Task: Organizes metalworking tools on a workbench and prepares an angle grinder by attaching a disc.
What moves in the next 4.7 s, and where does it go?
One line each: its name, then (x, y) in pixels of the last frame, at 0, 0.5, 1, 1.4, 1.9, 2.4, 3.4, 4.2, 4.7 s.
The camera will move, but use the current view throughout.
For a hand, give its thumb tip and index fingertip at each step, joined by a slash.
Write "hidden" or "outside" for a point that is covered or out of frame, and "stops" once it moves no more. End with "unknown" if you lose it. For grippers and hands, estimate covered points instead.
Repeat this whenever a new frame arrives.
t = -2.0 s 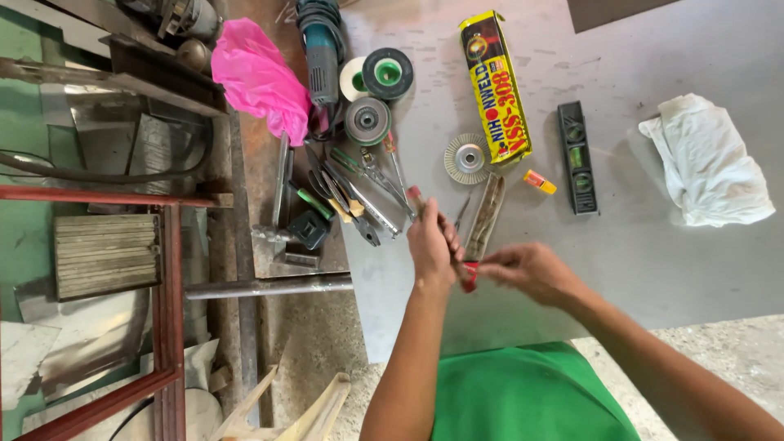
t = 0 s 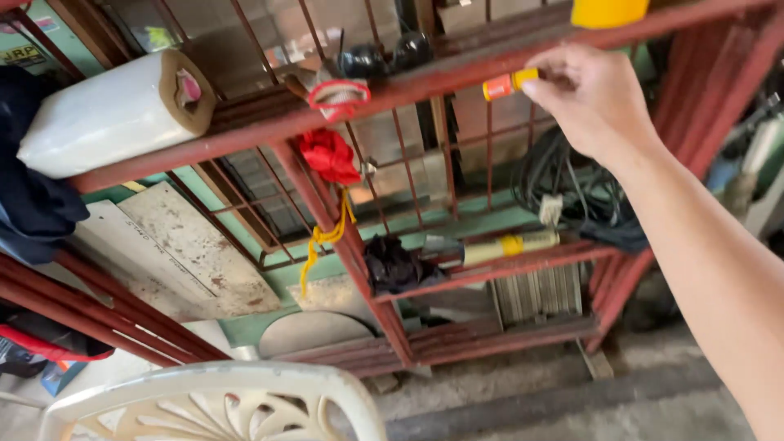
small yellow-orange tube: (510, 83) (472, 57) hidden hidden hidden hidden hidden hidden hidden
brown stick with red tips: hidden hidden (562, 416) outside outside outside outside outside outside
right hand: (533, 88)/(528, 76) (536, 108)/(543, 85) outside unknown

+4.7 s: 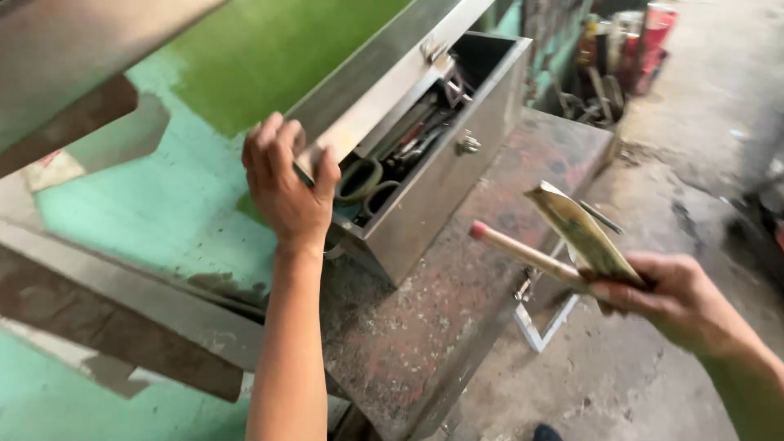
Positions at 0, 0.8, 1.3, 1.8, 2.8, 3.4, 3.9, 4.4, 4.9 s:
brown stick with red tips: (541, 261) (401, 148) (401, 148) hidden hidden hidden hidden hidden hidden
long plastic packet with red end: (588, 238) (566, 171) outside outside hidden hidden hidden hidden hidden
steel toolbox lid: (380, 76) (386, 97) (409, 160) hidden hidden hidden hidden hidden hidden
left hand: (330, 145)/(298, 127) (343, 158)/(309, 133) outside outside outside outside outside outside unknown
right hand: (605, 297)/(589, 282) (588, 206)/(574, 215) outside outside unknown

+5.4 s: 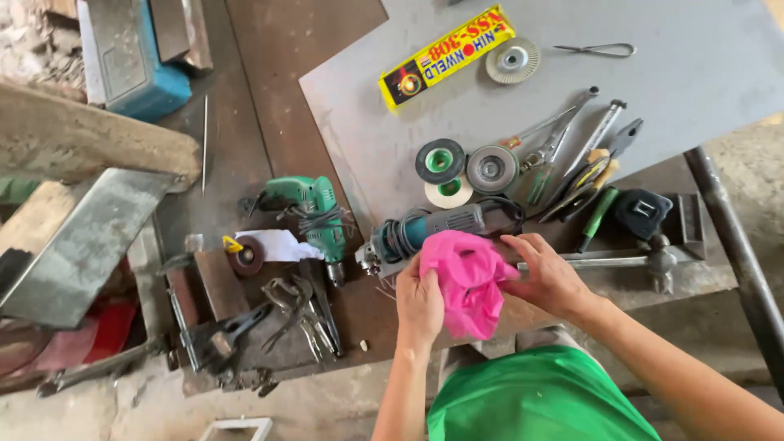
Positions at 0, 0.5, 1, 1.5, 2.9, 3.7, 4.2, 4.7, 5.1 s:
pink plastic bag: (468, 281) (419, 305) (427, 329) (418, 339) (426, 325) (433, 314) (421, 324) (449, 314) (453, 310)
left hand: (431, 268)/(450, 259) (361, 323)/(383, 321) (363, 349)/(355, 338) (359, 378)/(359, 376) (370, 349)/(366, 336) (354, 385)/(350, 377) (350, 395)/(344, 383) (370, 400)/(353, 368) (377, 400)/(361, 363)
right hand: (500, 286)/(503, 240) (467, 290)/(467, 282) (470, 306)/(462, 303) (633, 95)/(634, 92) (425, 329)/(432, 317) (421, 315)/(439, 322) (401, 330)/(396, 315) (466, 314)/(469, 315) (473, 306)/(477, 310)

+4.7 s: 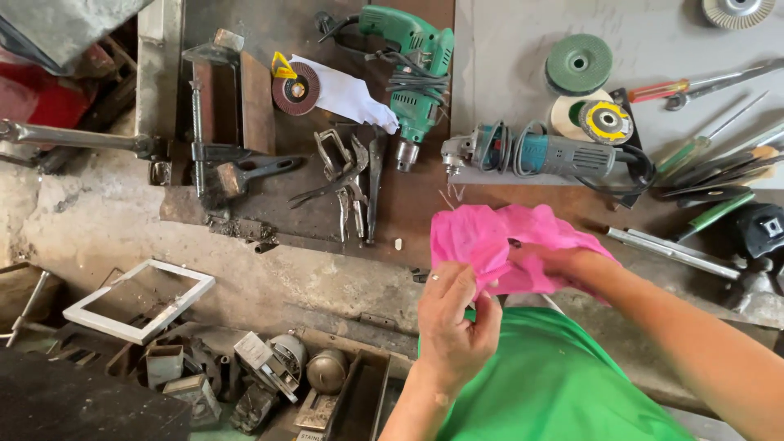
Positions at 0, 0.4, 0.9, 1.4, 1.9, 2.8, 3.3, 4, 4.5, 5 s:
pink plastic bag: (508, 247) (515, 246) (511, 245) (517, 244) (527, 249) (530, 240) (526, 246) (519, 246) (523, 252) (519, 245)
left hand: (486, 298)/(500, 256) (496, 301)/(516, 253) (490, 302)/(506, 253) (489, 303)/(508, 260) (491, 307)/(511, 264) (496, 285)/(500, 277) (491, 303)/(501, 273) (486, 293)/(495, 267) (485, 288)/(483, 268) (475, 292)/(473, 246)
right hand: (517, 254)/(513, 257) (526, 250)/(521, 255) (553, 233)/(543, 243) (559, 222)/(545, 237) (564, 221)/(539, 248) (526, 242)/(511, 228) (565, 281)/(548, 258) (514, 251)/(515, 228) (533, 249)/(530, 240) (512, 231)/(509, 232)

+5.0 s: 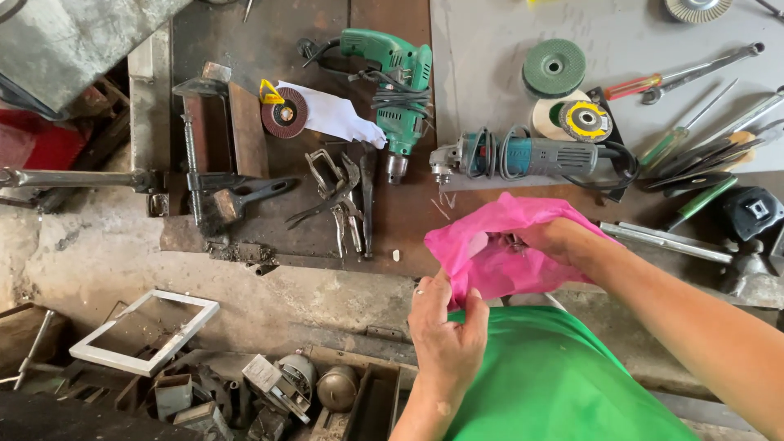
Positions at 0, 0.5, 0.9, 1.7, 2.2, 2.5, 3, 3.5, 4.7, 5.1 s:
pink plastic bag: (512, 245) (513, 247) (518, 246) (524, 266) (551, 331) (642, 405) (613, 435) (548, 306) hidden hidden
left hand: (472, 294)/(464, 249) (485, 307)/(488, 282) (487, 306)/(489, 298) (440, 300)/(440, 260) (574, 401)/(563, 365) (606, 375)/(614, 357) (621, 423)/(639, 413) (569, 307)/(597, 286) (567, 293)/(577, 261) (667, 236)/(661, 188)
right hand: (506, 232)/(503, 233) (544, 251)/(542, 251) (539, 256)/(550, 260) (548, 332)/(577, 306) (569, 376)/(549, 347) outside outside/(592, 417) (549, 317)/(549, 308) (703, 318)/(698, 314) (735, 198)/(775, 139)

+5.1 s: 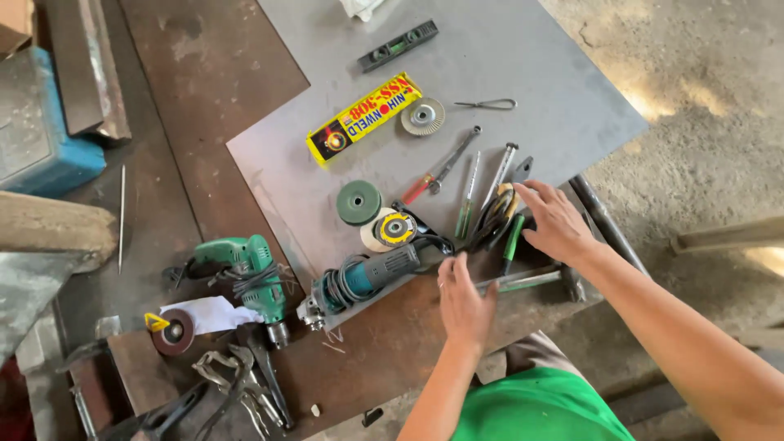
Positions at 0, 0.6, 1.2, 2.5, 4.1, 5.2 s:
stack of dark grinding discs: (494, 220) (496, 255) (476, 283) (154, 371) hidden (307, 350)
maroon flap disc with yellow tag: (173, 332) (173, 332) (173, 332) (173, 332) (299, 223) (386, 169)
white paper piece: (216, 315) (216, 315) (216, 315) (216, 315) (277, 276) (304, 295)
green abrasive disc: (358, 202) (358, 202) (358, 202) (358, 202) hidden (374, 183)
left hand: (497, 288)/(466, 257) (485, 283)/(483, 260) (423, 298)/(450, 281) (147, 376)/(150, 373) unknown
right hand: (526, 233)/(518, 185) (531, 262)/(513, 248) (476, 269)/(458, 249) (369, 328)/(369, 321) (308, 219)/(306, 200) (396, 161)/(390, 161)

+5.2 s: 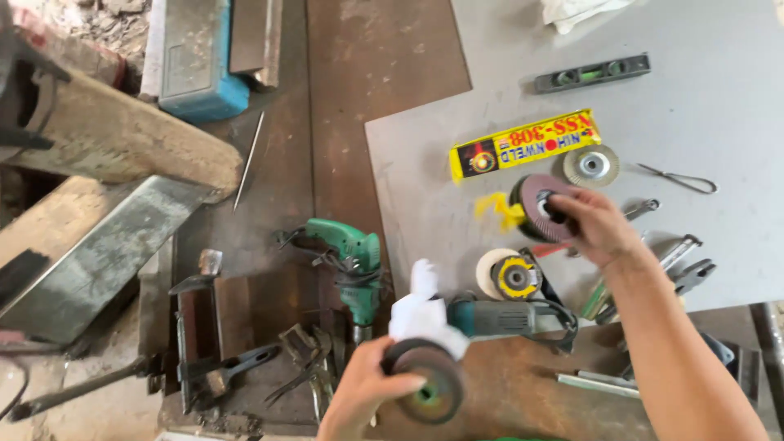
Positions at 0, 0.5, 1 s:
stack of dark grinding discs: (424, 381) (276, 378) (267, 280)
maroon flap disc with yellow tag: (548, 207) (587, 172) (523, 209)
white paper piece: (423, 312) (254, 338) (249, 260)
left hand: (415, 385)/(421, 357) (262, 386)/(264, 363) (262, 279)/(254, 282)
right hand: (559, 201)/(550, 197) (587, 176)/(611, 160) (522, 221)/(528, 194)

